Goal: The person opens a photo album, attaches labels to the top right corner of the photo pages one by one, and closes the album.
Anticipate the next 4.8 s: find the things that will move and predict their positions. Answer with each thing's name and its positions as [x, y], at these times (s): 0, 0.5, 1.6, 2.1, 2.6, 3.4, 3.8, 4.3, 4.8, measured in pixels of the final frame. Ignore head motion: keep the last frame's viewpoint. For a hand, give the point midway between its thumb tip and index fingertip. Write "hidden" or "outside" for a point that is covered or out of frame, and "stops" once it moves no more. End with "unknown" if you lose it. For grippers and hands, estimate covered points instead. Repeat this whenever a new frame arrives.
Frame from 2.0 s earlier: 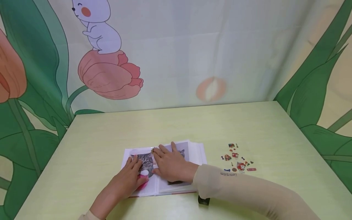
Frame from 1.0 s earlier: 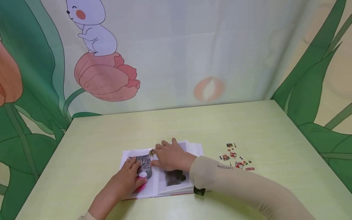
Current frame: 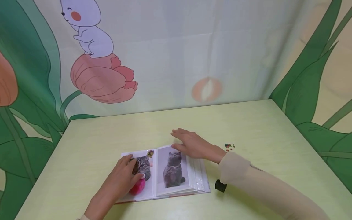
left hand: [141, 161] [144, 155] [161, 151] [176, 151] [193, 152] [210, 152] [213, 153] [211, 155] [210, 156]
right hand: [169, 136] [183, 133] [210, 135] [215, 138] [217, 144] [217, 148] [215, 151] stops

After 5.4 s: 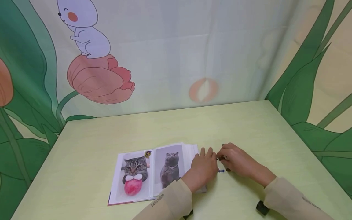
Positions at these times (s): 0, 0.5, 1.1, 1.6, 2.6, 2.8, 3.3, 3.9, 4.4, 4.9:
small red cartoon sticker: [221, 158] [222, 159] [223, 157] [224, 157] [226, 155] [226, 155] [226, 155] [224, 149] [214, 144] [199, 142]
left hand: [207, 156] [207, 156] [207, 155] [207, 155] [208, 156] [208, 156] [208, 157] [205, 152] [187, 148] [171, 154]
right hand: [210, 155] [212, 153] [214, 153] [215, 151] [216, 149] [216, 149] [216, 148] [213, 143] [205, 138] [192, 137]

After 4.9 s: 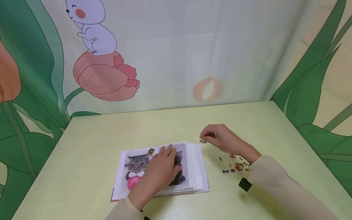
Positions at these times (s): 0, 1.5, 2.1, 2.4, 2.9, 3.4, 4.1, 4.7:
small red cartoon sticker: [203, 141] [183, 146] stops
right hand: [195, 137] [176, 141] [175, 142] [175, 142] [180, 140] [177, 150] [177, 146] [176, 152]

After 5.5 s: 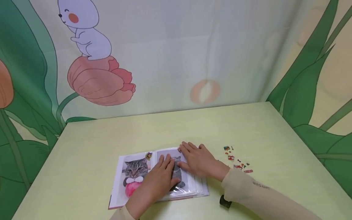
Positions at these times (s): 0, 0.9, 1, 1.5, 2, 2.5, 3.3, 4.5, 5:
left hand: [173, 162] [173, 161] [174, 162] [174, 162] [173, 162] [174, 162] [174, 161] [181, 164] [183, 170]
right hand: [175, 149] [173, 153] [174, 151] [174, 148] [176, 146] [175, 153] [176, 148] [184, 145] [182, 147]

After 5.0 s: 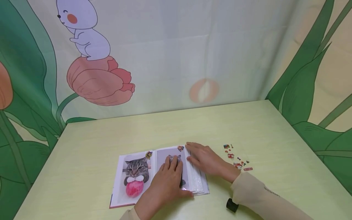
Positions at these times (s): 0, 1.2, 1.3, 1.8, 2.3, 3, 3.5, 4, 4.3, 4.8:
left hand: [182, 170] [178, 163] [176, 161] [158, 157] [141, 160] [136, 173] [139, 175] [140, 175] [142, 175] [150, 161]

